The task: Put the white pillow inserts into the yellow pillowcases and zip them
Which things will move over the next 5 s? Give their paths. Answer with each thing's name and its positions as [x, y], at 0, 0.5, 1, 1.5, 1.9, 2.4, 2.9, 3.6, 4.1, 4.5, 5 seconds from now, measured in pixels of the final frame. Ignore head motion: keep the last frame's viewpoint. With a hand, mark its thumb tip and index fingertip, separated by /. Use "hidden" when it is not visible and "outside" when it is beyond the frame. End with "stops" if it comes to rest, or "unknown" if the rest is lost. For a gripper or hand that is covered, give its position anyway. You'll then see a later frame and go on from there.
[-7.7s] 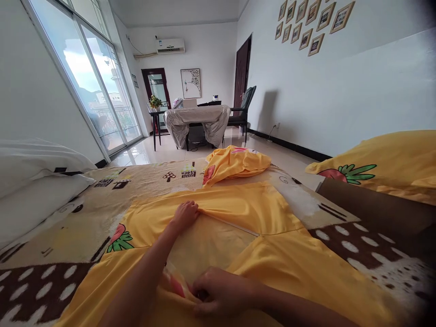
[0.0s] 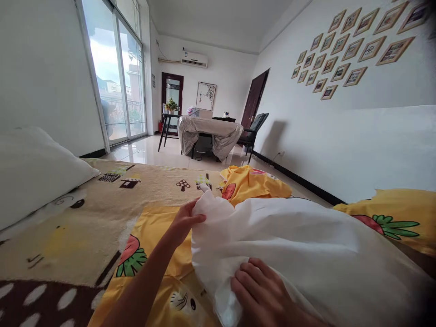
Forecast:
white pillow insert: [300, 257] [302, 262] [299, 262] [303, 264] [309, 265] [311, 269] stops
left hand: [208, 219]/[211, 202] [191, 218]/[187, 222] [192, 214]/[192, 210] [211, 210]/[208, 218] [241, 240]/[238, 255] [242, 240]/[252, 249] [236, 235]/[242, 234] [217, 249]/[211, 246] [210, 248]/[210, 245] [196, 235]/[199, 238] [212, 220]/[211, 220]

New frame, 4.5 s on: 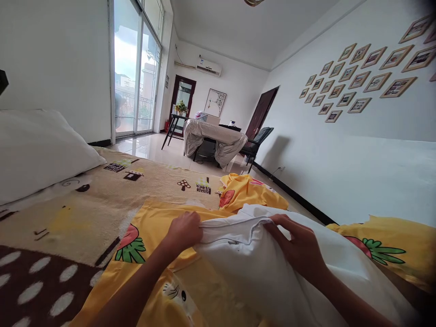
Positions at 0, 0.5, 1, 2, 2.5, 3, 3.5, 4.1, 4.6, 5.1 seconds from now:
left hand: [194, 230]/[197, 233] [213, 217]/[211, 218] [228, 223]/[218, 215] [202, 241]/[200, 246] [193, 248]/[198, 248] [206, 251]/[200, 252] [225, 217]/[222, 224] [214, 231]/[208, 241] [228, 265]/[220, 267] [226, 266]/[221, 263]
right hand: [265, 223]/[263, 228] [284, 213]/[281, 219] [286, 218]/[281, 222] [273, 223]/[272, 227] [271, 227]/[267, 231] [274, 225]/[272, 230] [279, 227]/[278, 234] [303, 206]/[301, 212] [291, 213]/[290, 216] [289, 217]/[287, 220]

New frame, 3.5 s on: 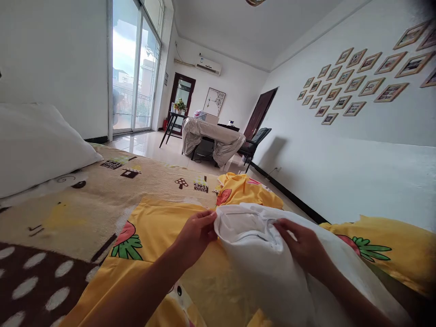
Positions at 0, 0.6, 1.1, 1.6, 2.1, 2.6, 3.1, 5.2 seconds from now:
white pillow insert: [296, 269] [288, 265] [286, 270] [286, 270] [288, 271] [284, 266] [288, 272] [303, 264]
left hand: [223, 214]/[219, 221] [211, 227]/[205, 237] [224, 260]/[216, 262] [222, 262]/[218, 258] [229, 257]/[217, 260] [211, 232]/[204, 240] [227, 244]/[216, 238] [194, 269]/[200, 248]
right hand: [275, 224]/[273, 231] [298, 204]/[296, 209] [286, 210]/[285, 214] [284, 214]/[282, 217] [288, 212]/[286, 216] [283, 206]/[283, 210] [280, 216]/[278, 219] [277, 215]/[279, 222]

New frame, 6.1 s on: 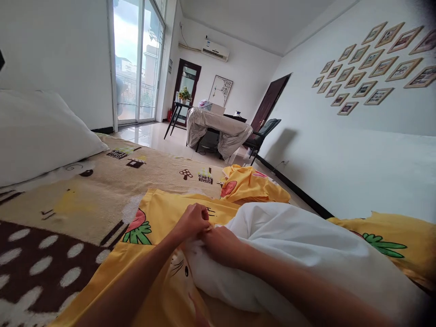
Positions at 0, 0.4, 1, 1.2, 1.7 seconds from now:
white pillow insert: [304, 257] [299, 256] [295, 258] [296, 258] [301, 266]
yellow printed pillowcase: [174, 268] [171, 258] [164, 269] stops
left hand: [204, 225]/[206, 223] [209, 224]/[212, 224] [198, 236]/[200, 235] [196, 232]/[196, 233] [196, 243]/[199, 245]

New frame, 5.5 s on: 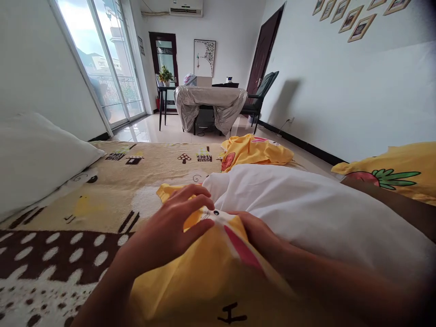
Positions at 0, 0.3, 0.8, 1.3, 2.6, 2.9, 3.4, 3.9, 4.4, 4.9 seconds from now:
white pillow insert: [317, 223] [317, 223] [317, 223] [317, 223] [318, 190] [327, 195] [335, 196] [341, 197] [343, 199] [336, 199]
yellow printed pillowcase: [215, 272] [211, 273] [257, 230] [225, 212] [236, 204] [236, 213] [237, 216] [240, 216] [240, 218] [236, 218]
left hand: [213, 221]/[215, 215] [204, 226]/[203, 228] [203, 232]/[217, 207] [186, 190]/[187, 189] [225, 180]/[222, 193] [224, 191]/[223, 202] [229, 189]/[226, 199] [230, 194]/[229, 202] [235, 195]/[232, 208] [225, 197]/[230, 207]
right hand: [224, 211]/[210, 229] [219, 236]/[229, 243] [255, 167]/[257, 173] [211, 216]/[206, 186] [232, 194]/[232, 208] [235, 193]/[225, 189] [232, 189]/[227, 196] [233, 192]/[230, 200] [232, 185]/[228, 188] [231, 184]/[228, 188]

